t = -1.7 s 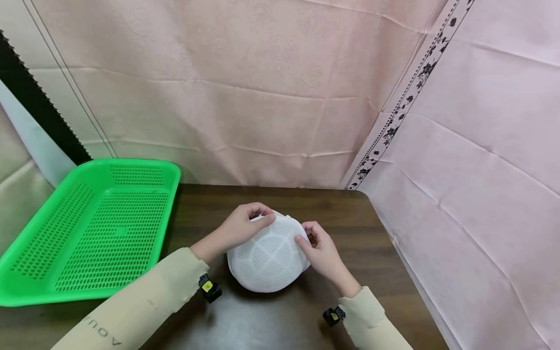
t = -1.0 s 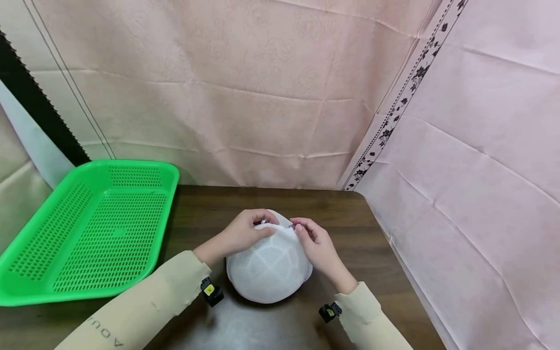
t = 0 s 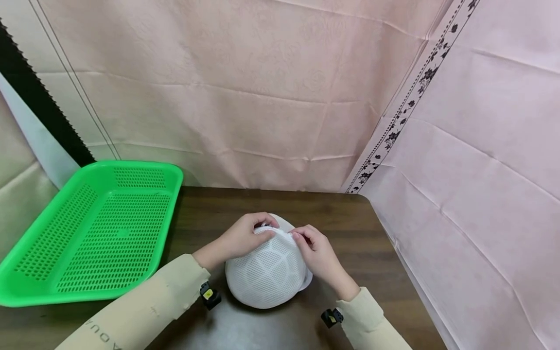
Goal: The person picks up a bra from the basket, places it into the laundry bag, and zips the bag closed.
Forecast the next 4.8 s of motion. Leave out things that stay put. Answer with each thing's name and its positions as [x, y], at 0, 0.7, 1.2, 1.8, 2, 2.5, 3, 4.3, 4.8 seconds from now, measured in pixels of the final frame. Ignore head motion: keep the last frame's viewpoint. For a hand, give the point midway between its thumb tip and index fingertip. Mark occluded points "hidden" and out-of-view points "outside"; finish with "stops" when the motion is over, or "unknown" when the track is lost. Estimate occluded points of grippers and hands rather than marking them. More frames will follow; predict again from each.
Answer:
left hand: [275, 231] [274, 231] [274, 229] [282, 236] [282, 237] [280, 240] [278, 240] [280, 236] [284, 241]

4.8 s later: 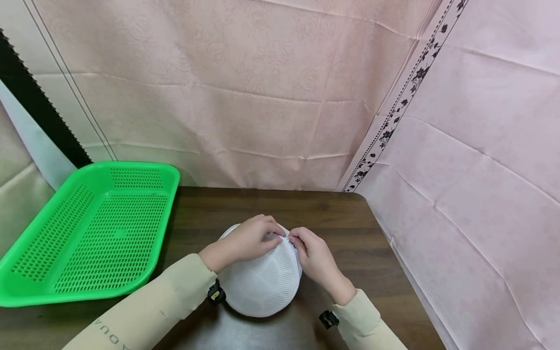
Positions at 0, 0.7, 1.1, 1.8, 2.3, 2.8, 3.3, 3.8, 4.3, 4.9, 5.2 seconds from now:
white round mesh laundry bag: [260, 269] [259, 267] [257, 265] [255, 263] stops
left hand: [281, 239] [278, 233] [274, 228] [269, 224] [261, 220] [264, 218] [280, 229] stops

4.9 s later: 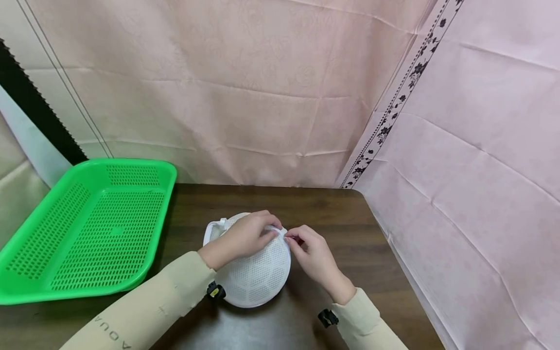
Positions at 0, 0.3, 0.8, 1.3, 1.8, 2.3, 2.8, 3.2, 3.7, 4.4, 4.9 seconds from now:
white round mesh laundry bag: [249, 261] [250, 260] [250, 261] [254, 261] [264, 259] [263, 256] [258, 255] stops
left hand: [277, 231] [276, 230] [276, 230] [276, 223] [274, 213] [271, 210] [281, 217] [280, 225] [277, 226] stops
right hand: [284, 240] [285, 240] [285, 239] [290, 234] [299, 230] [297, 232] [294, 233] [291, 234] [291, 238] [289, 236] [290, 242]

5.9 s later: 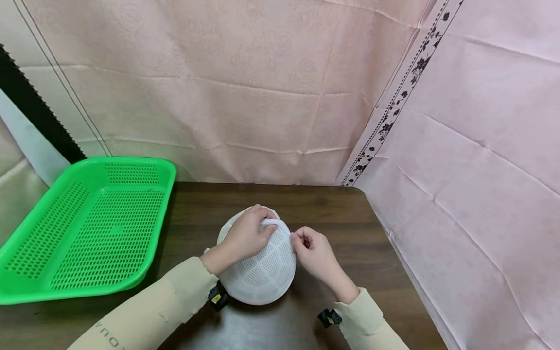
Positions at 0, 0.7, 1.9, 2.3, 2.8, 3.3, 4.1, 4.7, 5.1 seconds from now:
white round mesh laundry bag: [256, 258] [259, 259] [260, 248] [258, 247] [256, 246] [256, 246] [256, 244] [258, 244] [257, 248]
left hand: [274, 224] [276, 223] [268, 211] [265, 210] [260, 208] [259, 208] [258, 205] [286, 225] [287, 234]
right hand: [289, 241] [293, 239] [301, 239] [301, 240] [300, 241] [299, 242] [297, 241] [294, 243] [293, 244]

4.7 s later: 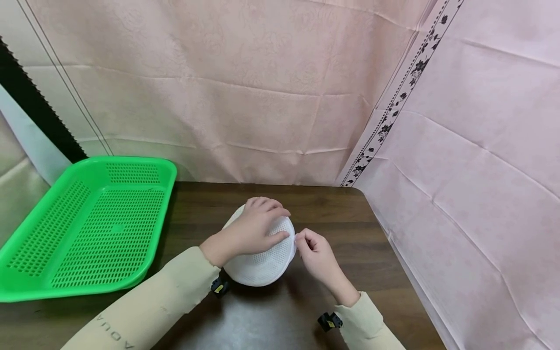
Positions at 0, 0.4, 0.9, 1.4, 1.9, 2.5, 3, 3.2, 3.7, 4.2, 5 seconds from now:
white round mesh laundry bag: [258, 243] [257, 247] [255, 252] [253, 254] [253, 254] [254, 254] [253, 253] [254, 253] stops
left hand: [286, 225] [286, 234] [285, 240] [282, 237] [280, 233] [277, 228] [274, 223] [272, 220] [268, 217] stops

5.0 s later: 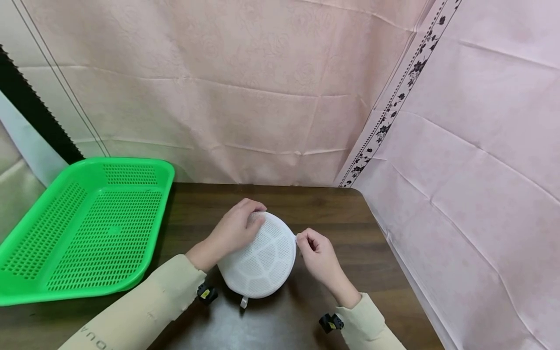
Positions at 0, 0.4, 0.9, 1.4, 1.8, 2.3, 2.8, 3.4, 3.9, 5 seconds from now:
left hand: [263, 216] [284, 237] [282, 240] [278, 240] [277, 240] [276, 238] [271, 234] [268, 232] [275, 234] [280, 241]
right hand: [296, 242] [292, 241] [291, 244] [287, 246] [287, 246] stops

